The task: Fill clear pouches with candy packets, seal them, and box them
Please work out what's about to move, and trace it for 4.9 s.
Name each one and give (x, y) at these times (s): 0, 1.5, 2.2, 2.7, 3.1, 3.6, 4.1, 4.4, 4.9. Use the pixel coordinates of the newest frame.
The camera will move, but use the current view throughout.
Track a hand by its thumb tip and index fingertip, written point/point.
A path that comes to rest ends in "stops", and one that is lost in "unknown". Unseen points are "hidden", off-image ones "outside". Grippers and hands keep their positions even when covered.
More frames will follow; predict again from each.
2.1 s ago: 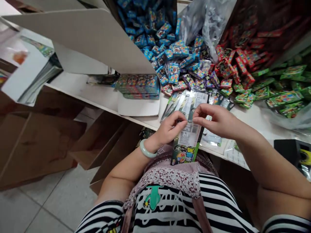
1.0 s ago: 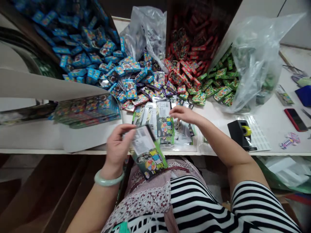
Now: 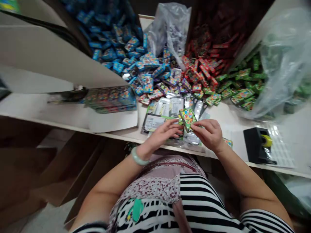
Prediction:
black and green printed pouch: (163, 126) (159, 126) (161, 130) (159, 127) (157, 126) (157, 125) (156, 125) (155, 125) (152, 126)
green candy packet: (188, 119) (187, 128) (185, 131) hidden hidden hidden hidden hidden hidden
red candy packet: hidden hidden hidden hidden hidden hidden (196, 75) (190, 89) (185, 111)
left hand: (177, 130)/(179, 124) (163, 137)/(164, 115) (166, 144)/(167, 119) (165, 140)/(164, 116) (164, 137)/(161, 113) (164, 137)/(160, 113) (162, 136)/(158, 113) (161, 137)/(157, 112) (158, 138)/(153, 113)
right hand: (194, 131)/(189, 129) (186, 137)/(182, 121) (185, 140)/(177, 125) (178, 131)/(174, 120) (195, 92)/(197, 87) (198, 92)/(199, 84) (192, 76)/(194, 77) (190, 95)/(191, 94) (185, 109)/(178, 108)

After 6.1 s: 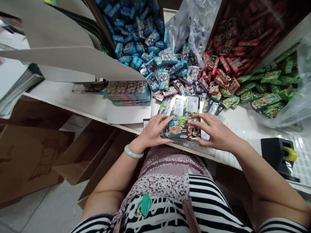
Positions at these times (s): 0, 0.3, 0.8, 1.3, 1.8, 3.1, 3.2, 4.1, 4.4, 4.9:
black and green printed pouch: (168, 128) (168, 128) (168, 125) (165, 122) (163, 125) (166, 125) (167, 126) (159, 123) (160, 124) (160, 127)
purple candy packet: hidden hidden (203, 84) (208, 85) (194, 107) (187, 121) hidden hidden hidden hidden
blue candy packet: hidden hidden hidden hidden hidden hidden hidden (186, 80) (188, 85) (191, 110)
blue candy packet: hidden hidden hidden hidden hidden hidden hidden (178, 83) (172, 105) (172, 105)
left hand: (173, 142)/(174, 116) (174, 141)/(173, 115) (173, 137)/(172, 112) (170, 134)/(167, 110) (168, 138)/(165, 114) (172, 137)/(169, 114) (173, 138)/(171, 114) (166, 135)/(161, 110) (167, 136)/(162, 111) (166, 139)/(163, 115)
right hand: (197, 137)/(189, 124) (191, 140)/(189, 114) (201, 89)/(204, 84) (212, 82)/(212, 86) (190, 103)/(191, 99) (185, 136)/(180, 117) (184, 134)/(177, 121) (187, 77)/(188, 75) (193, 84)/(194, 82) (192, 112)/(190, 105)

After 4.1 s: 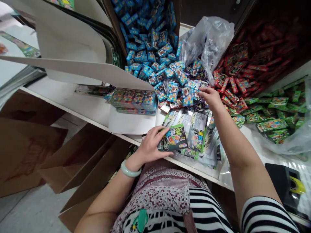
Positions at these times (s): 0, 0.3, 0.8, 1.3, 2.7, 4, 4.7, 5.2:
black and green printed pouch: (166, 139) (168, 141) (169, 145) (169, 146) (178, 150) (193, 169) (196, 172) (198, 168)
blue candy packet: (196, 95) (198, 101) (199, 127) (206, 134) (198, 144) (196, 145) (198, 149) (198, 146)
blue candy packet: (187, 97) (179, 119) stops
left hand: (172, 153)/(170, 127) (173, 154)/(171, 128) (172, 157)/(171, 132) (173, 157)/(173, 133) (181, 161)/(180, 135) (188, 145)/(187, 145) (195, 147)/(191, 150) (190, 147)/(190, 147)
right hand: (198, 92)/(198, 90) (204, 101)/(204, 98) (200, 129)/(197, 121) (204, 144)/(202, 129) (197, 160)/(198, 140) (205, 147)/(206, 143) (203, 149)/(204, 151) (216, 151)/(212, 144)

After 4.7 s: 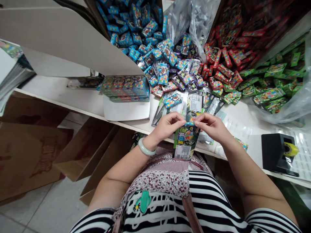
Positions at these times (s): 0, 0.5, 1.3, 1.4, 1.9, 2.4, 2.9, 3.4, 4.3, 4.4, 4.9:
black and green printed pouch: (186, 141) (186, 138) (188, 139) (189, 139) (186, 139) (185, 139) (186, 140) (122, 85) (121, 81) stops
black and green printed pouch: (194, 106) (194, 106) (194, 106) (194, 106) (194, 106) (194, 106) (194, 106) (194, 113) (194, 118) stops
left hand: (186, 122)/(183, 126) (181, 123)/(182, 123) (183, 123)/(182, 121) (186, 123)/(184, 122) (185, 122)/(184, 123) (190, 122)/(184, 121) (183, 139)/(185, 132) (124, 91)/(131, 80) (188, 135)/(188, 114) (189, 122)/(186, 105) (184, 122)/(189, 112)
right hand: (194, 123)/(196, 126) (208, 125)/(204, 119) (247, 122)/(249, 125) (242, 122)/(244, 123) (187, 120)/(192, 120) (186, 119)/(191, 119) (186, 126)/(189, 125) (188, 117)/(190, 118) (193, 103)/(194, 99) (198, 96)/(201, 97) (199, 115)/(197, 118)

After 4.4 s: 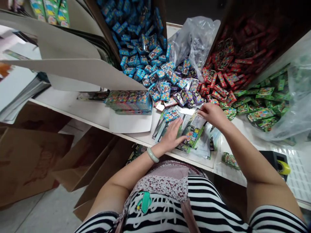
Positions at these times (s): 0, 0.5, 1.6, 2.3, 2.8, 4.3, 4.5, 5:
black and green printed pouch: (193, 131) (193, 133) (175, 140) (178, 148) (180, 156) (180, 156) (179, 155) (179, 152)
left hand: (188, 137)/(185, 120) (183, 139)/(188, 129) (168, 137)/(171, 134) (171, 134)/(168, 119) (172, 134)/(173, 137) (175, 142)/(177, 140) (175, 137)/(175, 136) (176, 133)/(176, 132)
right hand: (197, 113)/(199, 114) (196, 134)/(195, 135) (177, 149)/(181, 146) (186, 153)/(189, 136) (192, 139)/(192, 140) (190, 142)/(188, 143) (196, 141)/(192, 135) (228, 138)/(226, 135)

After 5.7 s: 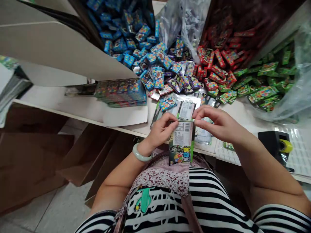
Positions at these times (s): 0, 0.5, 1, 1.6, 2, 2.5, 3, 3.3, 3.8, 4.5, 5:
black and green printed pouch: (182, 142) (176, 143) (177, 145) (166, 130) (170, 118) (172, 122) (173, 117) (172, 119) (175, 124) (171, 120) (169, 119)
green candy packet: hidden hidden hidden (225, 96) (225, 97) (206, 109) (211, 104) (201, 117) (199, 127) hidden hidden
red candy packet: hidden hidden hidden hidden hidden hidden hidden hidden hidden (230, 78) (227, 86)
left hand: (178, 123)/(177, 123) (175, 123)/(174, 124) (179, 127)/(174, 124) (152, 109)/(149, 107) (156, 118)/(150, 114) (176, 132)/(181, 113) (178, 130)/(178, 105) (177, 131)/(177, 106) (179, 135)/(180, 110) (175, 130)/(175, 106) (173, 130)/(172, 106)
right hand: (195, 122)/(199, 124) (175, 122)/(181, 123) (177, 122)/(182, 122) (221, 98)/(221, 96) (222, 98)/(230, 90) (210, 102)/(209, 100) (206, 115)/(209, 97) (202, 125)/(197, 107) (198, 134)/(191, 117) (229, 81)/(234, 77) (233, 88)/(230, 87)

